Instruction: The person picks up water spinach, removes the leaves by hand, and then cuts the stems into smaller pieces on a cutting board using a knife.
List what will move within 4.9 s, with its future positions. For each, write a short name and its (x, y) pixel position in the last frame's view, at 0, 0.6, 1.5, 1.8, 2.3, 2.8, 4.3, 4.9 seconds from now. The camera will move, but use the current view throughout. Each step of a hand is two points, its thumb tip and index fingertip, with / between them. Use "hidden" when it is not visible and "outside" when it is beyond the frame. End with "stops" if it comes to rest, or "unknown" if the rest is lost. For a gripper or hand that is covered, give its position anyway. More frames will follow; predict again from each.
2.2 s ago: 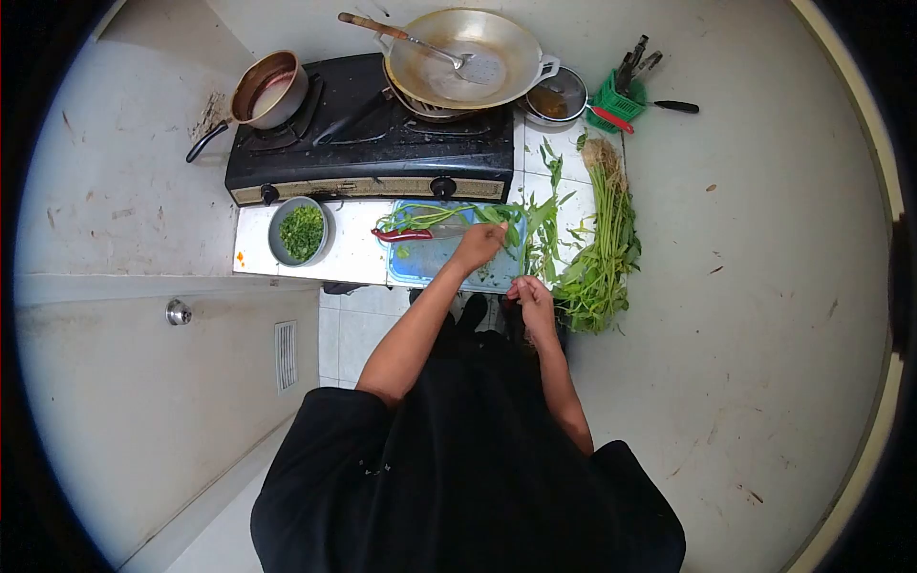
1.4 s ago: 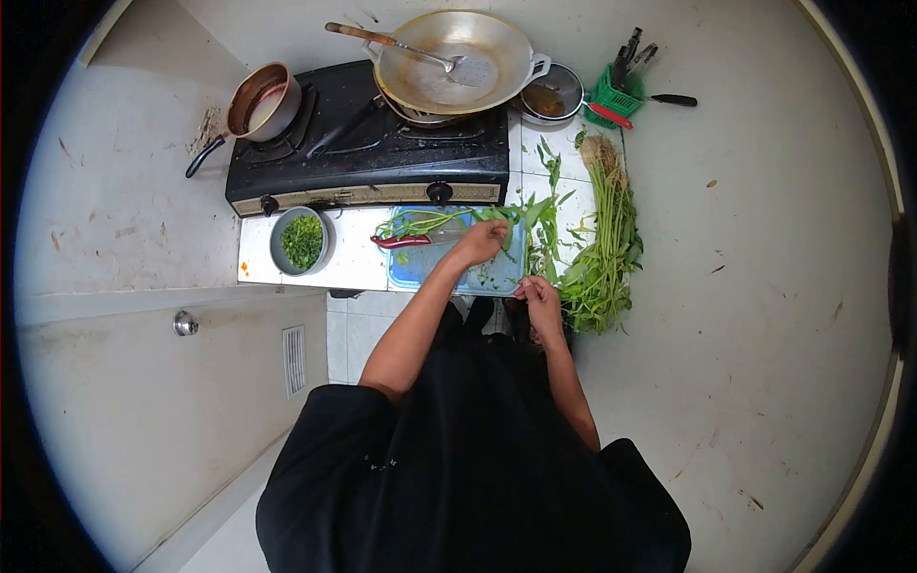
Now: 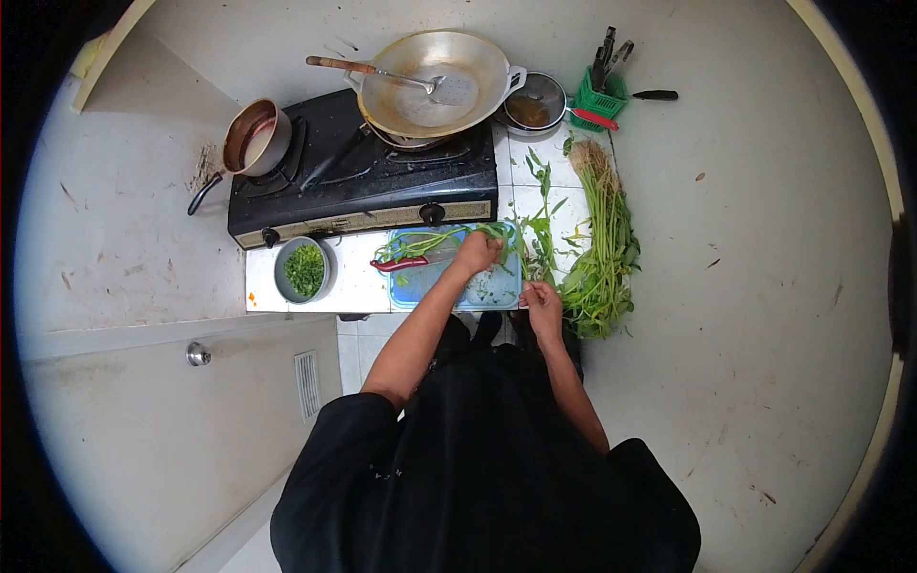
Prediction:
water spinach stalk: (521, 261) (515, 267) (523, 266) (524, 270) (512, 266) (487, 232) (439, 238) hidden
water spinach stalk: (413, 245) (413, 245) (413, 245) (413, 245) (413, 245) (413, 245) (413, 245) (428, 230)
left hand: (503, 237)/(493, 244) (511, 251)/(511, 256) (501, 239)/(495, 236) (522, 269)/(520, 263) (509, 246)/(505, 256) (486, 219)/(486, 229) (460, 241)/(458, 242) (413, 230)/(413, 228)
right hand: (524, 280)/(523, 284) (516, 280)/(521, 279) (525, 280)/(527, 283) (524, 280)/(526, 281) (517, 277)/(519, 278) (532, 284)/(530, 288) (522, 282)/(521, 280) (480, 279)/(481, 274)

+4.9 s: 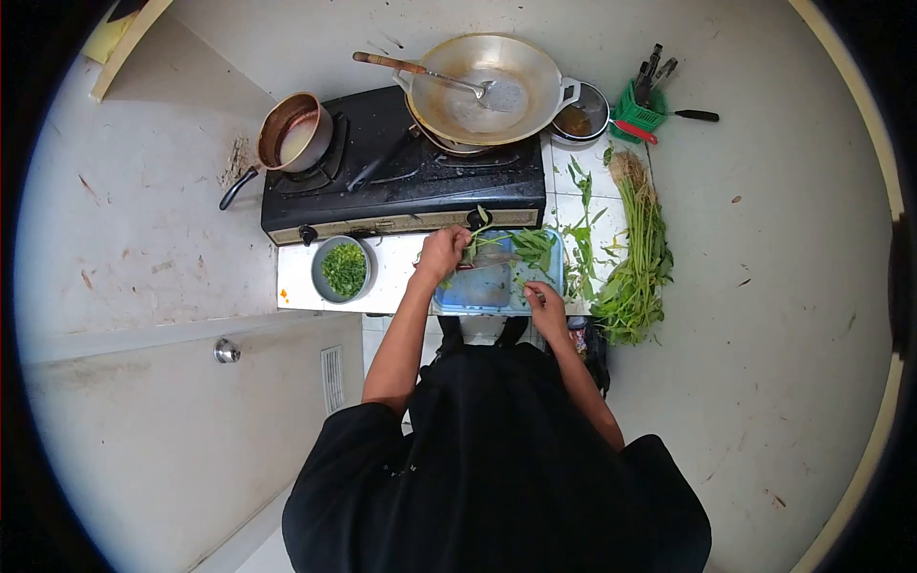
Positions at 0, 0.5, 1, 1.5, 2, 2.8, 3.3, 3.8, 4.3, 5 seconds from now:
water spinach stalk: (474, 235) (441, 228) (491, 251) (534, 271) (575, 273) (581, 265) (588, 272) (584, 280) (607, 280) (590, 279)
left hand: (462, 235)/(462, 233) (445, 218)/(448, 217) (490, 250)/(492, 246) (532, 268)/(533, 261) (548, 248)/(548, 241) (556, 270)/(555, 269) (574, 270)/(576, 256) (570, 280)/(566, 280) (558, 256)/(559, 251) (574, 280)/(573, 272)
right hand: (526, 287)/(526, 281) (463, 260)/(452, 248) (502, 242)/(501, 238) (555, 259)/(553, 260) (605, 270)/(602, 271) (611, 266)/(609, 267) (610, 273)/(607, 273) (600, 274)/(600, 276) (640, 275)/(637, 278) (614, 275)/(614, 279)

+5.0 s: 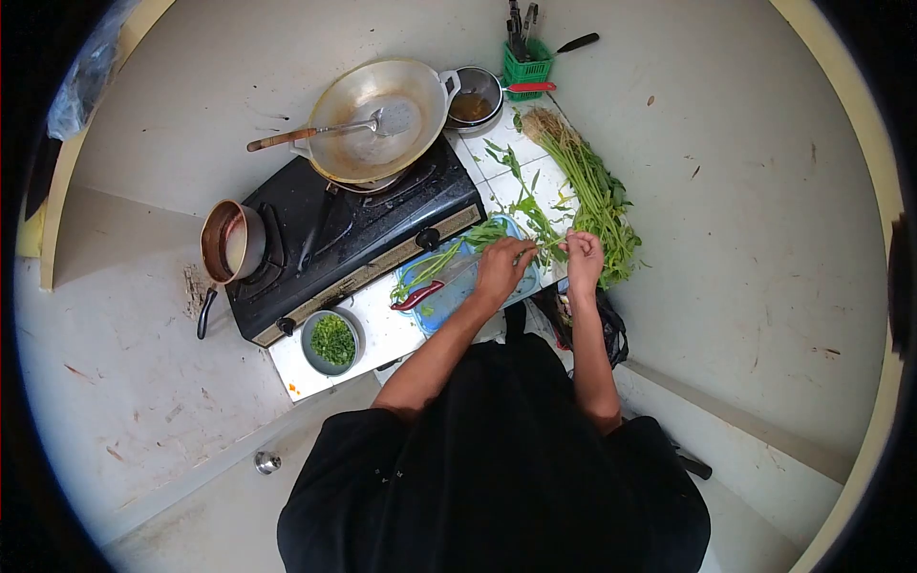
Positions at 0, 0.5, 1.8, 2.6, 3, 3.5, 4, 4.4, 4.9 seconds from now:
water spinach stalk: (549, 244) (538, 274) (431, 266) stops
long water spinach stalk: (536, 215) (536, 215) (536, 215) (543, 234) (527, 242) (523, 260) (513, 251) (514, 256) (516, 261)
left hand: (535, 251)/(531, 244) (532, 269)/(530, 269) (432, 266)/(431, 262) (426, 269)/(420, 262) (508, 243)/(507, 237) (513, 225)/(513, 232) (513, 244)/(515, 240) (510, 247)/(513, 243) (501, 248)/(500, 252)
right hand: (570, 228)/(573, 231) (569, 236)/(574, 237) (541, 246)/(551, 238) (556, 238)/(559, 229) (538, 254)/(540, 248) (529, 281)/(528, 276) (513, 262)/(513, 256) (515, 269)/(517, 260) (517, 270)/(520, 268)

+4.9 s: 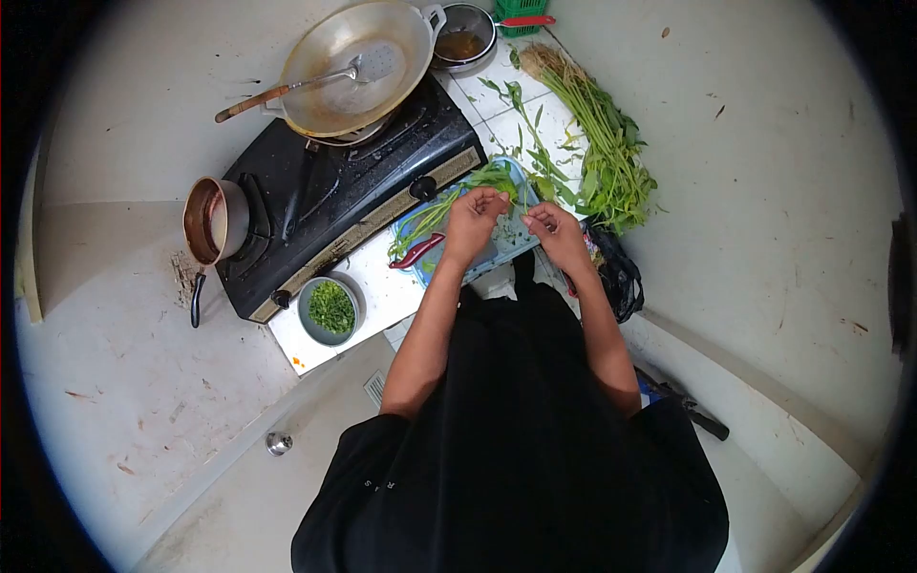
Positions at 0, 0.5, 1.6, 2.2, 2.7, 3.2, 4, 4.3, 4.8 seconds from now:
red-handled knife: (431, 242) (431, 242) (431, 242) (431, 242) (431, 242) (431, 242) (392, 243) (377, 238) (479, 213)
long water spinach stalk: (523, 208) (537, 227) (534, 246) (527, 232) (467, 233) (415, 215) stops
left hand: (506, 193)/(505, 198) (477, 168)/(481, 172) (500, 209)/(501, 204) (514, 205)/(512, 196) (441, 232)/(436, 234) (395, 238)/(389, 233) (410, 245)/(406, 233) (404, 244)/(401, 232) (480, 249)/(481, 225)
right hand: (525, 217)/(528, 215) (535, 234)/(536, 231) (532, 232)/(527, 234) (531, 228)/(529, 227) (498, 246)/(497, 243) (454, 209)/(452, 192) (472, 210)/(475, 202) (489, 200)/(488, 202) (489, 232)/(486, 226)

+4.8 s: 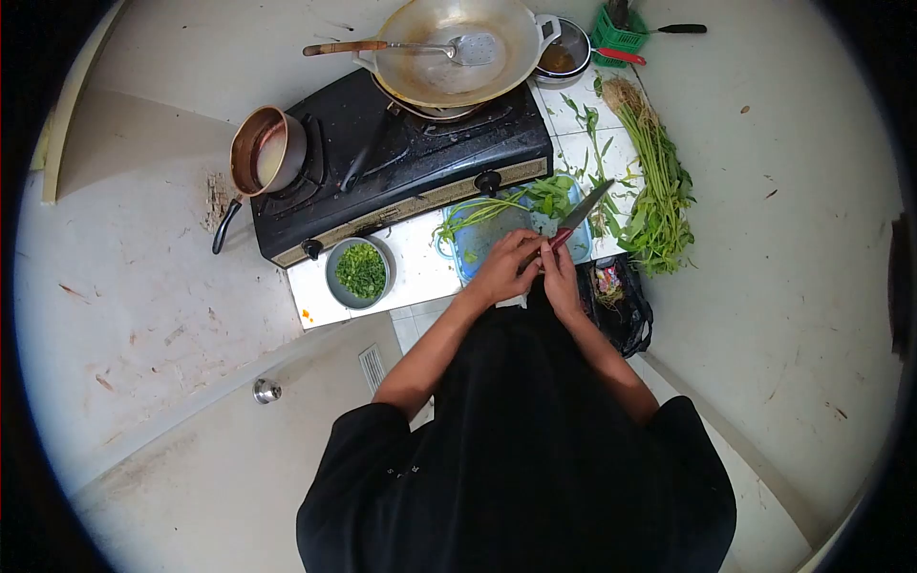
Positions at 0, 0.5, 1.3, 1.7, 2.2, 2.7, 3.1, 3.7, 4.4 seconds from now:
red-handled knife: (570, 225) (575, 226) (571, 226) (570, 226) (570, 227) (584, 233) (587, 238) (569, 241) (559, 247)
long water spinach stalk: (483, 206) (500, 204) (479, 192) (427, 189) (412, 184) (509, 225) (514, 230) (501, 240) (521, 235)
water spinach stem: hidden hidden (507, 209) (507, 209) (507, 209) (507, 209) (507, 209) (490, 210) (480, 209)
left hand: (534, 255)/(541, 233) (495, 214)/(495, 202) (482, 187)/(483, 180) (408, 163)/(405, 152) (409, 170)/(415, 153) (512, 222)/(517, 216) (507, 230)/(510, 223) (494, 226)/(497, 218) (516, 239)/(516, 234)
right hand: (544, 241)/(540, 235) (560, 251)/(557, 249) (559, 245)/(556, 245) (560, 245)/(558, 246) (559, 244)/(557, 246) (573, 250)/(570, 248) (575, 255)/(572, 254) (561, 260)/(559, 259) (556, 268)/(558, 265)

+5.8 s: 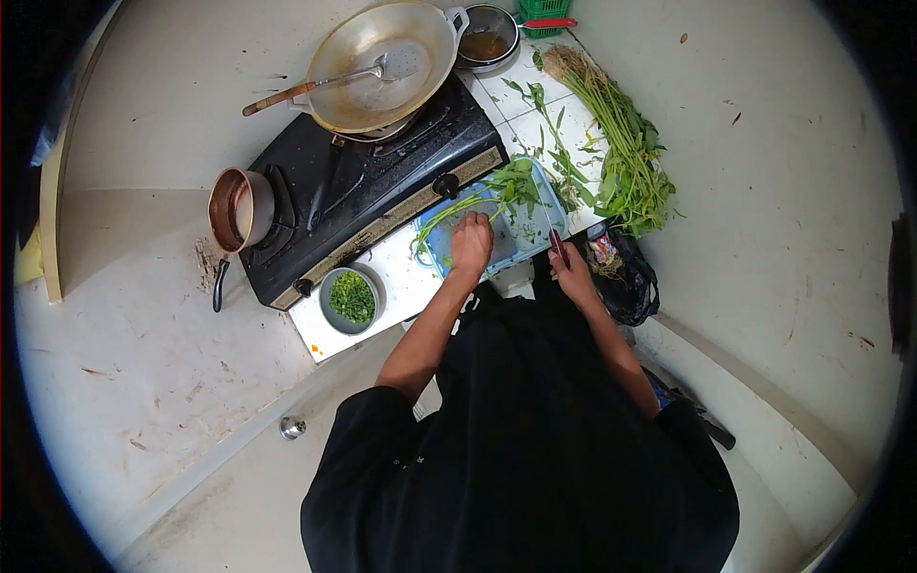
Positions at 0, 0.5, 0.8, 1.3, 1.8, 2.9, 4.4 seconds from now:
red-handled knife: (552, 229) (549, 227) (551, 223) (544, 221) (542, 224) (557, 250) (514, 242)
long water spinach stalk: (496, 213) (508, 228) (511, 227) (504, 238) stops
water spinach stem: (450, 212) (450, 212) (450, 212) (462, 204) (466, 198) (475, 226) (476, 236)
left hand: (487, 224)/(483, 218) (502, 234)/(500, 229) (503, 221)/(506, 211) (447, 216)/(447, 211) (446, 206)/(449, 198) (467, 231)/(465, 230) (460, 248)/(457, 245)
right hand: (551, 250)/(553, 247) (548, 249)/(551, 245) (552, 246)/(554, 243) (548, 245)/(550, 242) (542, 248)/(546, 244) (563, 268)/(567, 264) (525, 261)/(533, 258)

